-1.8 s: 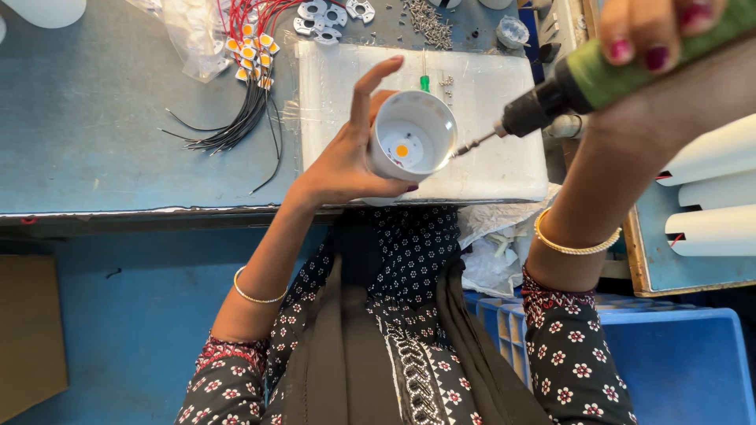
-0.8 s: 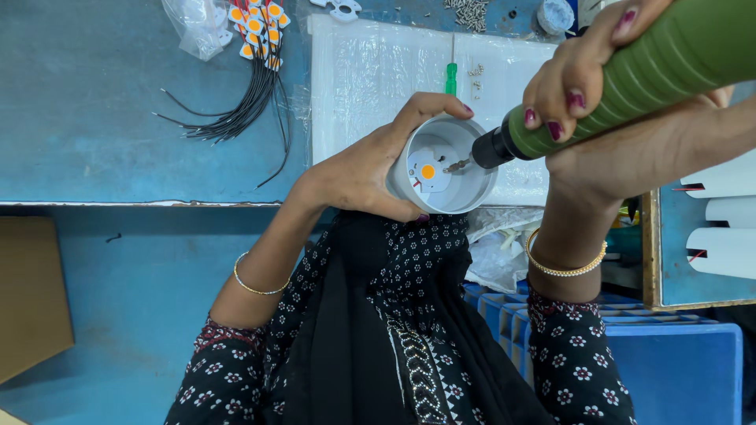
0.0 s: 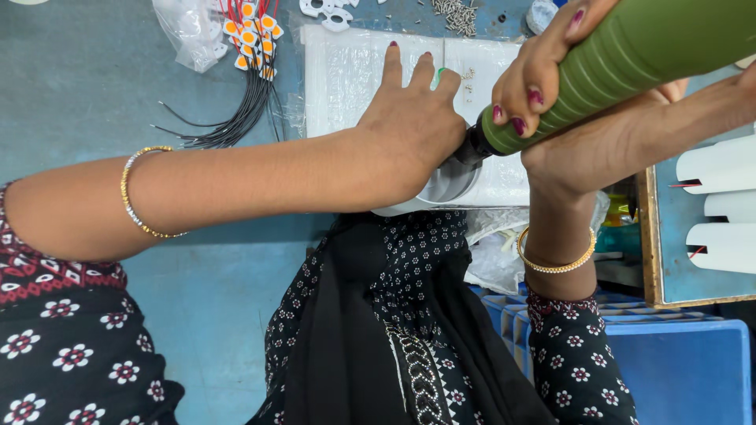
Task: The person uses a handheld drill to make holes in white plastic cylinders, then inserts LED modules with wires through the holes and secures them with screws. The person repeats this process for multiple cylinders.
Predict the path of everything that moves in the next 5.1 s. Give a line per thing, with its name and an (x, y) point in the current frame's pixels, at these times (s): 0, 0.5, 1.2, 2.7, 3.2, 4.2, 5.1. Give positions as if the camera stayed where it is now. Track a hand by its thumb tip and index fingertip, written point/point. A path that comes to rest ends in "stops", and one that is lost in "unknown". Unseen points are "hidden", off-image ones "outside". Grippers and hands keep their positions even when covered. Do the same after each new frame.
green electric screwdriver: (614, 68) (609, 70) (614, 55) (603, 82) (586, 93) (580, 98) (579, 103)
white cylinder with LED module: (437, 179) (437, 180) (436, 172) (426, 161) (427, 169) (418, 170) (426, 176)
left hand: (421, 154)/(433, 139) (421, 158)/(435, 143) (424, 147)/(436, 143) (421, 170)/(401, 143) (388, 248)/(371, 192) (375, 245)/(395, 180) (379, 232)/(372, 196)
right hand: outside/(573, 70) outside/(573, 66) outside/(571, 57) outside/(576, 84) outside/(567, 91) (746, 129)/(571, 100) (722, 144)/(567, 96)

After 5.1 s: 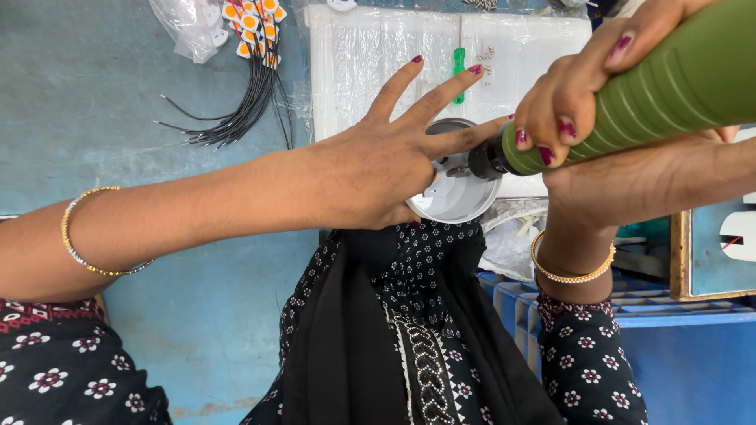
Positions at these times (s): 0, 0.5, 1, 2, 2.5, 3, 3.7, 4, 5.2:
green electric screwdriver: (632, 100) (640, 87) (643, 91) (637, 73) (666, 119) (652, 78) stops
white cylinder with LED module: (451, 172) (442, 163) (461, 185) (432, 157) (439, 201) (454, 220) (457, 214) (456, 211) (437, 202)
left hand: (402, 230)/(394, 194) (427, 172)/(419, 153) (420, 164)/(441, 127) (422, 239)/(431, 103) (422, 251)/(423, 144) (431, 266)/(450, 167) (448, 256)/(480, 163) (448, 255)/(480, 159) (426, 224)/(436, 180)
right hand: outside/(614, 90) outside/(626, 79) outside/(614, 86) outside/(606, 62) (723, 143)/(668, 98) unknown

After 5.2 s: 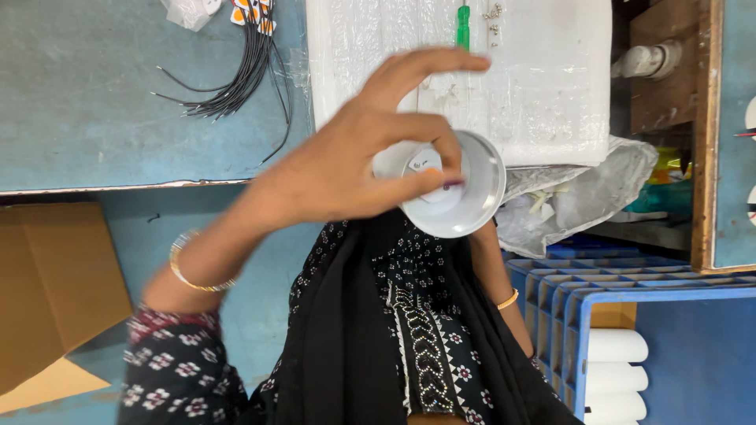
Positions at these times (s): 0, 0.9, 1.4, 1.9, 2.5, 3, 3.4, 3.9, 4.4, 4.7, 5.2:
green electric screwdriver: (689, 25) (689, 25) (689, 25) hidden hidden hidden (694, 5) (697, 138) (667, 143) (671, 154) (681, 142)
white cylinder with LED module: (446, 182) (440, 174) (452, 181) (471, 176) (463, 171) (474, 178) (475, 165) (479, 155) (495, 173) (501, 175) (489, 167)
left hand: (435, 202)/(444, 156) (402, 167)/(431, 146) (430, 171)/(449, 160) (451, 174)/(467, 155) (442, 153)/(473, 141) (434, 164)/(465, 147) (442, 145)/(469, 126) (453, 132)/(476, 119) (481, 142)/(501, 138) (488, 142)/(505, 137) (486, 139)/(507, 121)
right hand: (424, 187)/(437, 144) (400, 174)/(429, 122) (440, 231)/(457, 212) (453, 230)/(463, 205) (492, 211)/(517, 167) unknown

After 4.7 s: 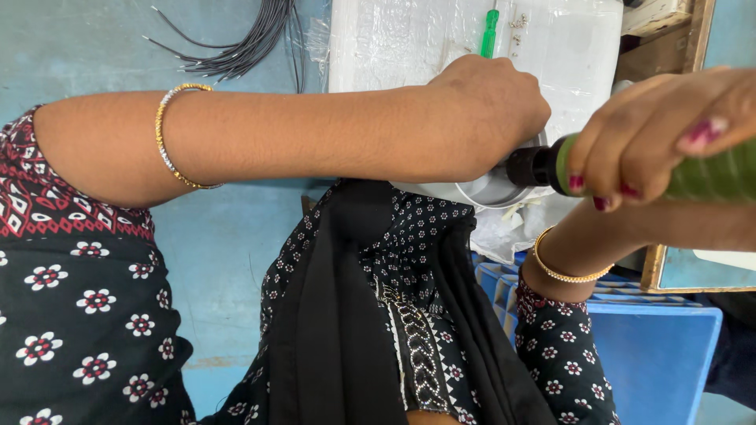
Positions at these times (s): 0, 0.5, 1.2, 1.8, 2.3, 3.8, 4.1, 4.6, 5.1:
green electric screwdriver: (667, 168) (668, 161) (672, 147) (670, 101) (670, 108) hidden hidden hidden outside
white cylinder with LED module: (487, 175) (476, 166) (466, 155) (471, 160) (479, 161) (394, 183) (397, 151) (619, 258) (703, 266)
left hand: (480, 142)/(496, 139) (478, 138)/(499, 124) (484, 116)/(518, 115) (504, 93)/(508, 84) (517, 88)/(508, 78) (414, 142)/(434, 136) (380, 93)/(377, 79) (306, 36)/(298, 17) (326, 55)/(315, 29)
right hand: (719, 174)/(652, 174) (655, 144)/(631, 176) (647, 124)/(625, 176) (643, 72)/(609, 134) (699, 132)/(594, 123) (406, 177)/(450, 131) (352, 182)/(384, 126) (546, 250)/(588, 253) (649, 244)/(704, 272)

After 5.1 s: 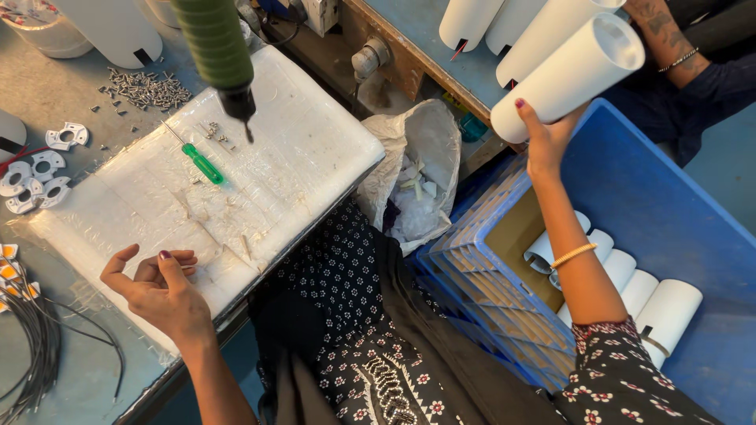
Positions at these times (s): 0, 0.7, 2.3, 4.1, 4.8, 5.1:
white cylinder with LED module: (567, 78) (553, 59) hidden hidden hidden hidden
empty white plastic cylinder: hidden hidden hidden hidden (226, 220) (250, 182)
left hand: (164, 258)/(138, 253) (165, 261)/(136, 256) (124, 282)/(112, 271) unknown
right hand: (520, 105)/(576, 79) (512, 95)/(567, 56) (535, 177)/(538, 162) (329, 278)/(328, 280) (337, 266)/(334, 257) (290, 242)/(273, 203)

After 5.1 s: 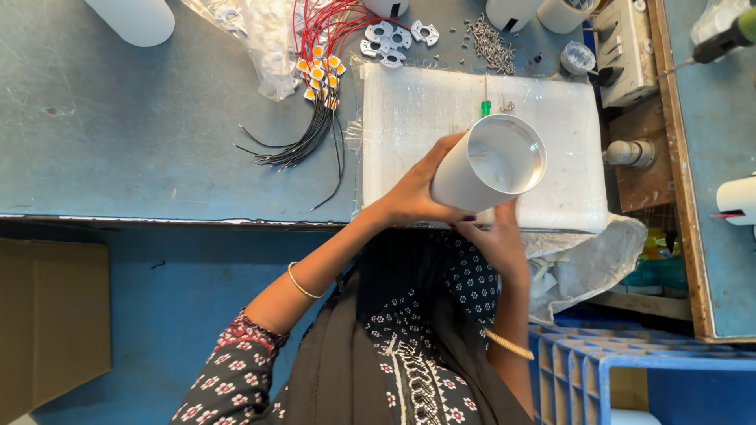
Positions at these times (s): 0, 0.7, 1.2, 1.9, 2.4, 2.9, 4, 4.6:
empty white plastic cylinder: (488, 164) (490, 163) (491, 163) (479, 160) (473, 167) (484, 162) (482, 138) (483, 126)
left hand: (466, 217)/(469, 136) (460, 218)/(467, 152) (461, 217)/(467, 148) (451, 216)/(457, 147) (491, 230)/(518, 144) (622, 402)/(717, 393) (330, 84)/(318, 81) (332, 60)/(316, 52)
right hand: (458, 224)/(477, 189) (453, 221)/(456, 198) (450, 221)/(455, 197) (439, 216)/(451, 187) (433, 220)/(451, 186) (440, 215)/(450, 193) (430, 175)/(497, 149) (432, 162)/(488, 140)

